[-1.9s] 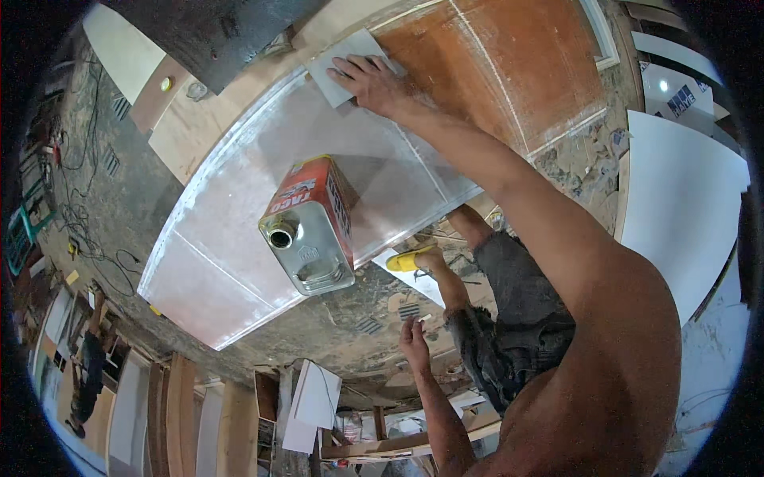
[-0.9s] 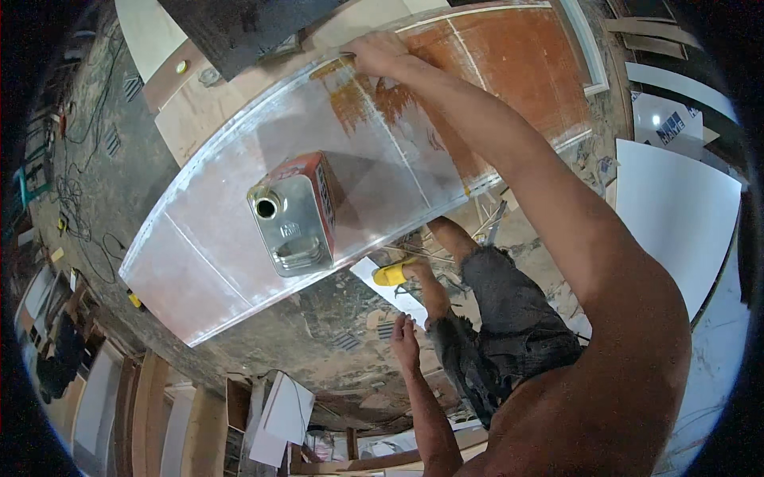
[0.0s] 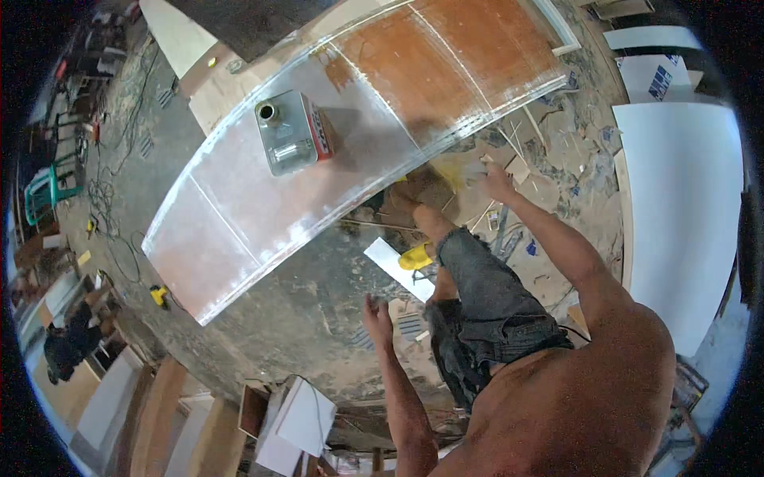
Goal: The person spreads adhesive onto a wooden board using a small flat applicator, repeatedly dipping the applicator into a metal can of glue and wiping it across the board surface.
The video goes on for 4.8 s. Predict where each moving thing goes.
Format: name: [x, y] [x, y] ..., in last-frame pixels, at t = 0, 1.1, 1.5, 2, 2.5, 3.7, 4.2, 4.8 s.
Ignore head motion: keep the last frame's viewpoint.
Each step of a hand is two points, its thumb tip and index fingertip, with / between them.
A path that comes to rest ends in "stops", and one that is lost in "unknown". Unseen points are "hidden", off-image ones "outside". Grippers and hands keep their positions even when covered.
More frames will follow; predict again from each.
red and silver metal glue can: [294, 132] [252, 187] [258, 194] [263, 199] [256, 192] [239, 196] [249, 197] [254, 201]
flat gray glue applicator card: [475, 171] [314, 59] [315, 61] [335, 118] [312, 60] [316, 84] [281, 92] [296, 88]
left hand: [385, 298]/[368, 291] [280, 226]/[249, 226] [287, 235]/[264, 231] [292, 239]/[265, 236] [288, 221]/[270, 220] [267, 223]/[236, 217] [273, 233]/[258, 228] [281, 241]/[265, 233]
right hand: [473, 175]/[470, 165] [324, 80]/[305, 71] [320, 78]/[304, 70] [350, 114]/[337, 112] [330, 63]/[319, 62] [338, 91]/[319, 81] [287, 107]/[267, 101] [305, 108]/[284, 99]

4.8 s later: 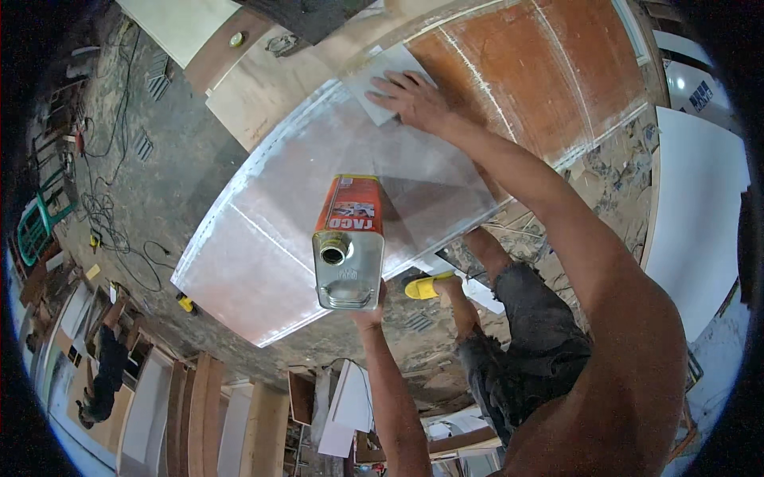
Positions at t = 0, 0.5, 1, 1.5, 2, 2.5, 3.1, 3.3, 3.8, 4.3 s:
red and silver metal glue can: [350, 243] [350, 241] [347, 241] [350, 241] [354, 242] [358, 240] [350, 243] [348, 236] [343, 245] [301, 271]
flat gray glue applicator card: [387, 81] [419, 90] [401, 58] [399, 75] [398, 91] [422, 104] [376, 88] [416, 125] [489, 217] [443, 169]
left hand: [382, 282]/[359, 272] [381, 278]/[355, 269] [380, 277]/[358, 268] [384, 274]/[363, 266] [379, 274]/[353, 269] [386, 275]/[357, 267] [379, 271]/[347, 265] [381, 265]/[344, 257] [374, 272]/[335, 261] [333, 295]/[284, 291]
right hand: [400, 110]/[372, 96] [435, 120]/[407, 104] [407, 89]/[387, 71] [405, 96]/[385, 74] [409, 105]/[384, 86] [444, 121]/[416, 104] [400, 95]/[377, 92] [441, 128]/[417, 126] [511, 235]/[499, 229] [464, 186]/[441, 167]

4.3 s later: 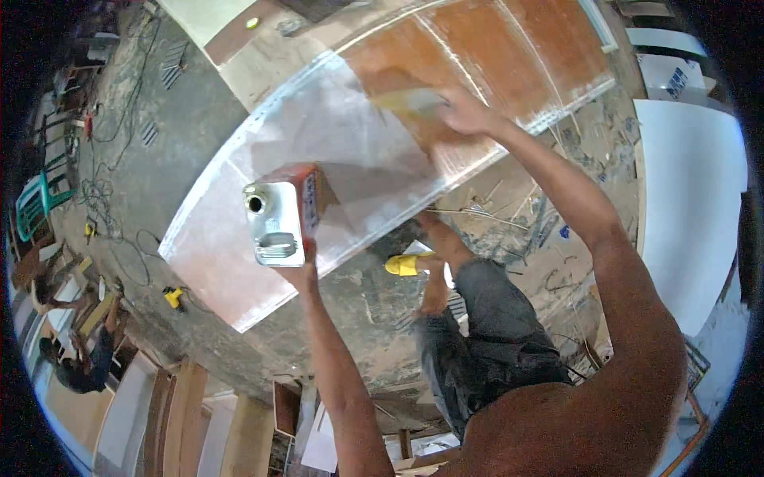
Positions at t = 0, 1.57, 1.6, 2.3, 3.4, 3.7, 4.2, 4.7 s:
red and silver metal glue can: [283, 216] [281, 230] [281, 230] [278, 220] [283, 211] [290, 216] [281, 211] [279, 200]
flat gray glue applicator card: [411, 101] [342, 50] [335, 45] [382, 127] [376, 147] [333, 130] [381, 175] [421, 215]
left hand: [312, 241]/[264, 239] [312, 264]/[297, 259] [312, 264]/[297, 258] [311, 242]/[276, 239] [312, 237]/[269, 234] [325, 234]/[284, 227] [315, 236]/[285, 232] [314, 228]/[273, 225]
right hand: [430, 115]/[409, 101] [358, 80]/[345, 67] [354, 67]/[344, 56] [395, 142]/[376, 135] [379, 152]/[377, 139] [338, 140]/[328, 123] [314, 98]/[311, 96] [436, 225]/[420, 220]

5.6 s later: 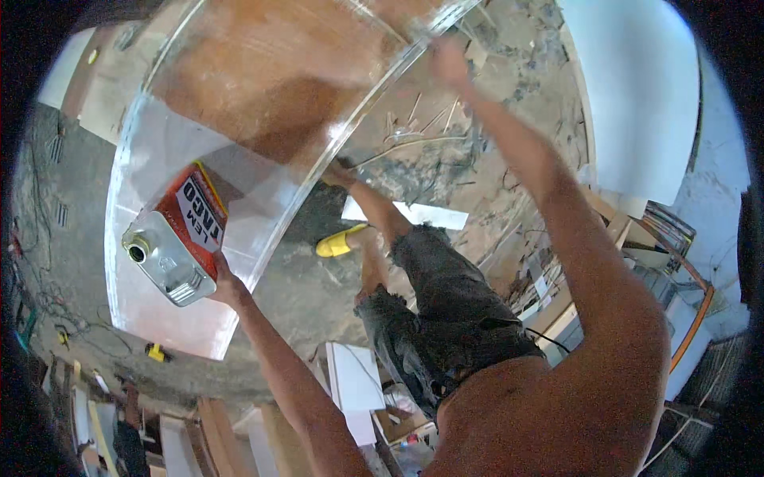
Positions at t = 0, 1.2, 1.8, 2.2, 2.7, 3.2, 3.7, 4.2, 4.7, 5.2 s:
red and silver metal glue can: [177, 236] [180, 189] [180, 189] [194, 202] [178, 190] [196, 257] [142, 266] [113, 253] [90, 254] [137, 329]
flat gray glue applicator card: [430, 30] [486, 255] [484, 208] [498, 63] [494, 119] [489, 164] [452, 189] [443, 184] [423, 198] [359, 175]
left hand: [215, 250]/[192, 251] [250, 339]/[234, 327] [244, 300]/[200, 294] [235, 249]/[183, 258] [202, 248]/[171, 262] [211, 322]/[167, 313] [149, 298]/[100, 287] [116, 274]/[65, 242] [96, 260]/[49, 228] [141, 342]/[106, 336]
right hand: [427, 62]/[426, 55] [474, 268]/[489, 251] [471, 223]/[483, 213] [515, 92]/[525, 79] [548, 76]/[552, 64] [482, 181]/[494, 168] [451, 200]/[453, 194] [437, 202]/[441, 203] [439, 207]/[440, 202] [366, 190]/[372, 171]

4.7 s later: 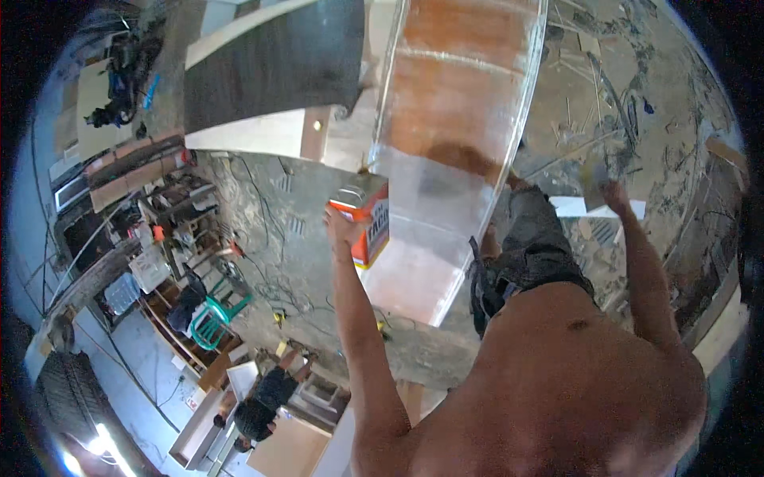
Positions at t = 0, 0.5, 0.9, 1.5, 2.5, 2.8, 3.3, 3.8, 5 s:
red and silver metal glue can: [361, 219] [382, 279] [375, 309] [395, 294] [414, 291] [412, 292] [414, 292] [417, 294] [412, 290]
flat gray glue applicator card: [594, 179] [530, 162] [363, 280] [423, 175] [390, 139] [394, 141] [393, 132] [428, 170] [524, 201]
left hand: [374, 216]/[335, 200] [384, 284]/[355, 279] [383, 323]/[362, 320] [404, 301]/[388, 307] [431, 298]/[425, 305] [429, 299]/[421, 306] [432, 299]/[423, 306] [434, 299]/[434, 311] [426, 292]/[420, 302]
right hand: [606, 185]/[608, 182] [535, 171]/[537, 159] [382, 276]/[372, 277] [442, 180]/[431, 176] [409, 138]/[388, 147] [414, 139]/[391, 149] [412, 131]/[392, 139] [441, 170]/[434, 163] [538, 199]/[524, 197]

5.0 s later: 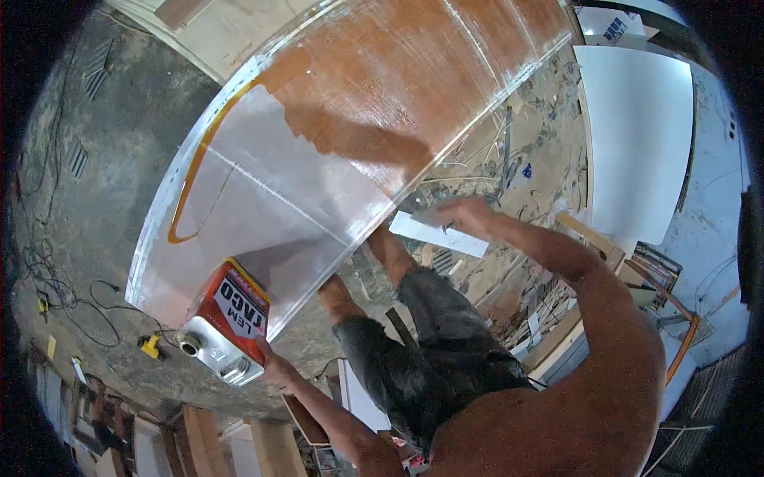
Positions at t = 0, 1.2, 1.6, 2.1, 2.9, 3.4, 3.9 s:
red and silver metal glue can: [227, 324] [234, 313] [228, 323] [228, 320] [232, 320] [242, 313] [242, 318]
flat gray glue applicator card: [432, 216] [305, 131] [352, 38] [407, 178] [325, 172] [237, 83] [235, 97]
left hand: [258, 332]/[240, 344] [271, 330]/[253, 336] [261, 336]/[244, 345] [257, 337]/[245, 346] [266, 334]/[251, 341] [280, 334]/[263, 341] [280, 331]/[262, 334]
right hand: [455, 219]/[434, 212] [322, 168]/[295, 165] [383, 100]/[366, 88] [414, 201]/[409, 178] [329, 190]/[323, 182] [253, 100]/[246, 91] [269, 99]/[238, 95]

